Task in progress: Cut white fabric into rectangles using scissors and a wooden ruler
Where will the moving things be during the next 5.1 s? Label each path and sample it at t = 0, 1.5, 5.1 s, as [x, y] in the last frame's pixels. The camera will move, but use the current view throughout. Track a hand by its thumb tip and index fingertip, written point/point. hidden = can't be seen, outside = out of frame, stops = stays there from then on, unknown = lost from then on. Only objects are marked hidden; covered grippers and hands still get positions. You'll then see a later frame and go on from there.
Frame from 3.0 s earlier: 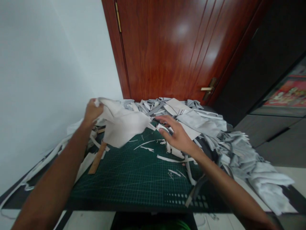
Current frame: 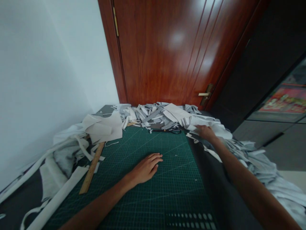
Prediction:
white fabric rectangle: [208, 127] [162, 161] [168, 153]
left hand: [158, 166]/[164, 162] [151, 150]/[153, 150] [124, 173]/[136, 160]
right hand: [195, 128]/[196, 126] [153, 153]/[156, 148] [204, 138]/[198, 143]

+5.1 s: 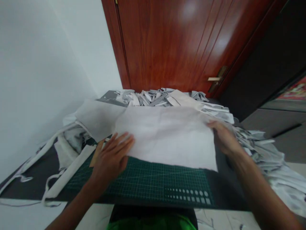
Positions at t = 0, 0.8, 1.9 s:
white fabric rectangle: [167, 136] [157, 158] [157, 158]
left hand: [124, 152]/[136, 141] [143, 154]/[148, 144] [119, 153]/[122, 148]
right hand: [206, 123]/[200, 128] [173, 144]/[173, 135] [160, 142]/[157, 134]

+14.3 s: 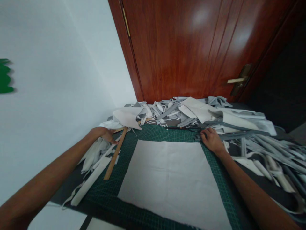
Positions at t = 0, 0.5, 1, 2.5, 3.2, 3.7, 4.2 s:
crumpled grey and cream fabric scraps: hidden [83, 152] [96, 119] [121, 123] stops
bunch of grey and white fabric strips: [273, 157] [273, 157] [273, 157] outside [297, 162] outside [268, 68]
long cream fabric strip: [92, 180] [95, 151] [94, 133] hidden hidden hidden hidden
right hand: [202, 133]/[200, 134] [203, 134]/[201, 135] [207, 130]/[205, 132] outside [250, 157]/[271, 143] outside [272, 100]/[273, 81]

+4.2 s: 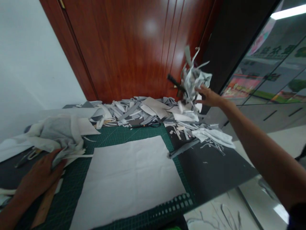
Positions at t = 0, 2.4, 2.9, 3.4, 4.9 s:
crumpled grey and cream fabric scraps: [60, 134] [60, 134] [59, 138] [59, 146] [51, 155]
bunch of grey and white fabric strips: [192, 82] [177, 119] stops
left hand: [65, 159]/[62, 150] [64, 160]/[61, 151] [64, 162]/[56, 150] [54, 186]/[45, 183] unknown
right hand: [195, 101]/[195, 90] [184, 138]/[184, 135] [197, 120]/[197, 124] [150, 155]/[152, 158] [149, 151]/[152, 154]

